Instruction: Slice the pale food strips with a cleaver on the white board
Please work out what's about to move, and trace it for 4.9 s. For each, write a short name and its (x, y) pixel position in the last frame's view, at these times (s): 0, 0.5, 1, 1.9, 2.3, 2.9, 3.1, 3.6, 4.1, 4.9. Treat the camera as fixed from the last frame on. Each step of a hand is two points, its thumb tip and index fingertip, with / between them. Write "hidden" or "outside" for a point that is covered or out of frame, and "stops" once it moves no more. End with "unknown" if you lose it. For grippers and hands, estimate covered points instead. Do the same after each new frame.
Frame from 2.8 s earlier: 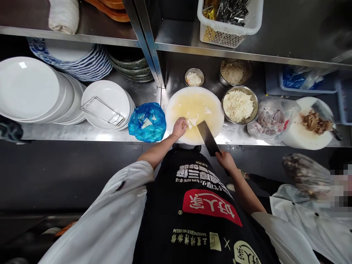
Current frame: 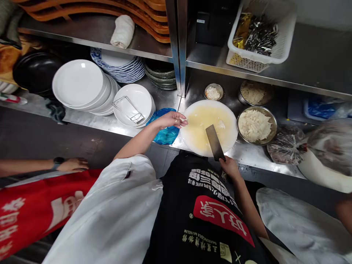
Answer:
steel cleaver: (215, 143) (216, 137) (218, 140) (202, 131) (201, 131) (207, 141) (219, 149) (223, 151) (220, 139) (211, 130)
medium pale food strip: (184, 122) (199, 127) (201, 123) (203, 121) (203, 121) (202, 123) (202, 122) (204, 120) (201, 126) (200, 126)
left hand: (183, 123)/(185, 119) (209, 122)/(207, 121) (194, 135)/(199, 134) (195, 139)/(196, 140) (195, 138)/(196, 138) (191, 137)/(193, 135) (190, 138)/(192, 136) (202, 125)/(205, 122) (193, 140)/(197, 138) (192, 141)/(196, 138)
right hand: (221, 159)/(221, 161) (221, 154)/(222, 156) (222, 156)/(221, 157) (209, 140)/(213, 143) (208, 139)/(211, 141) (216, 149)/(218, 148) (229, 160)/(232, 163) (231, 164)/(232, 167) (228, 154)/(228, 156) (219, 148)/(218, 148)

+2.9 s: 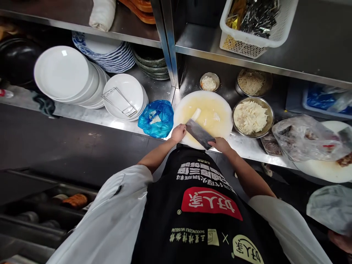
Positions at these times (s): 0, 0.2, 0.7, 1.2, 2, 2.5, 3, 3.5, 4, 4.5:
steel cleaver: (200, 134) (212, 142) (216, 144) (214, 132) (204, 123) (202, 129) (200, 137) (198, 134) (206, 115) (211, 139)
left hand: (184, 130)/(187, 128) (183, 131)/(185, 129) (195, 118)/(199, 114) (187, 133)/(191, 131) (186, 134)/(190, 132) (185, 135)/(190, 132) (185, 135)/(190, 132) (185, 135)/(190, 132) (186, 135)/(190, 132) (199, 114)/(200, 112)
right hand: (209, 142)/(211, 141) (221, 153)/(224, 156) (224, 157)/(225, 159) (221, 147)/(221, 149) (212, 141)/(211, 141) (208, 146)/(208, 147) (207, 154)/(208, 155) (207, 148)/(208, 149) (212, 134)/(213, 135) (215, 154)/(216, 159)

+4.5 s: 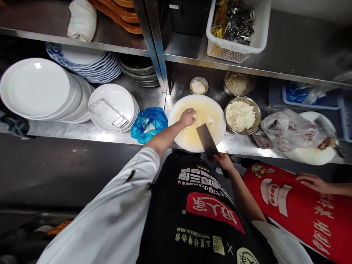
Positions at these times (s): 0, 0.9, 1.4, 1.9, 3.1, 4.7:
steel cleaver: (208, 142) (234, 127) (219, 135) (201, 138) (211, 133) (210, 114)
medium pale food strip: (192, 117) (237, 116) hidden hidden hidden hidden
long pale food strip: hidden hidden hidden (151, 123) (193, 119) (191, 123)
left hand: (193, 118)/(194, 116) (218, 119)/(221, 113) unknown
right hand: (214, 155)/(216, 161) (232, 135)/(234, 142) (220, 151)/(223, 156) (210, 153)/(210, 154) (218, 148)/(217, 150) (217, 122)/(220, 126)

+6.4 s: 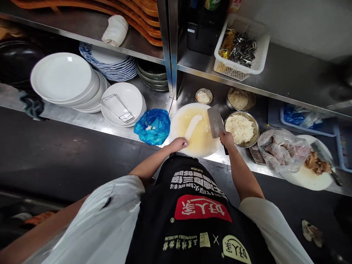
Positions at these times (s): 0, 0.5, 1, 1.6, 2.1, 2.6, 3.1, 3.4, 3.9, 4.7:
steel cleaver: (216, 122) (212, 137) (212, 139) (194, 144) (193, 140) (192, 143) (207, 150) (216, 150) (210, 144) (204, 122)
long pale food strip: (193, 127) (204, 105) (194, 123) (194, 120) (195, 119) (194, 120) (194, 122) (194, 122) (193, 120) (191, 124)
left hand: (186, 146)/(188, 147) (204, 97)/(209, 96) (185, 141)/(188, 140) (183, 147)/(184, 147) (182, 144)/(184, 144) (182, 143)/(184, 144) (187, 148)/(188, 149) (201, 137)/(203, 135) (186, 139)/(187, 139) (183, 147)/(186, 146)
right hand: (220, 132)/(221, 136) (215, 148)/(214, 153) (216, 151)/(217, 156) (202, 153)/(206, 158) (199, 148)/(202, 151) (200, 152)/(205, 154) (214, 160)/(218, 166) (219, 162)/(222, 169) (216, 158)/(216, 161) (210, 136)/(209, 135)

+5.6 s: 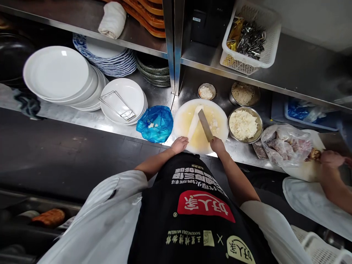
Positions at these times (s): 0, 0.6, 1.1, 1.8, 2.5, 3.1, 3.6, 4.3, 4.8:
steel cleaver: (206, 125) (204, 135) (201, 143) (200, 154) (199, 137) (204, 119) (208, 109) (217, 137) (209, 136)
left hand: (187, 144)/(189, 144) (186, 145)/(189, 145) (186, 145)/(189, 145) (186, 146)/(189, 145) (186, 146)/(189, 145) (186, 145)/(189, 145) (187, 145)/(189, 145) (208, 110)/(206, 105) (197, 124)/(198, 124)
right hand: (213, 141)/(212, 142) (211, 150)/(211, 151) (210, 158)/(210, 160) (211, 168)/(211, 170) (210, 150)/(210, 151) (214, 135)/(213, 136) (217, 124)/(217, 125) (221, 152)/(221, 157) (212, 150)/(214, 156)

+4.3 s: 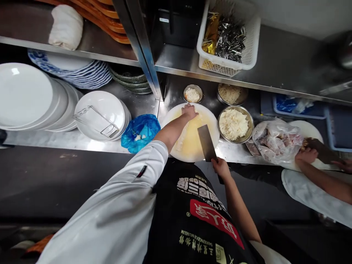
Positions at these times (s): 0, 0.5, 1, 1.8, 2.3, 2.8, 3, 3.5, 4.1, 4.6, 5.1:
steel cleaver: (207, 143) (200, 142) (189, 146) (240, 140) (218, 153) (202, 115) (210, 146) (197, 119) (208, 162) (191, 138) (181, 124)
left hand: (197, 114)/(194, 109) (186, 131)/(187, 130) (190, 138)/(187, 131) (165, 130)/(165, 128) (151, 135)/(148, 131) (148, 138)/(148, 133) (148, 138)/(147, 134) (148, 139)/(148, 135) stops
right hand: (213, 159)/(214, 164) (205, 158)/(207, 163) (194, 159)/(197, 162) (241, 152)/(242, 152) (219, 174)/(216, 163) (204, 127)/(200, 119) (214, 169)/(211, 158) (195, 133)/(197, 126) (205, 184)/(206, 172) (191, 155)/(191, 145) (196, 139)/(189, 132)

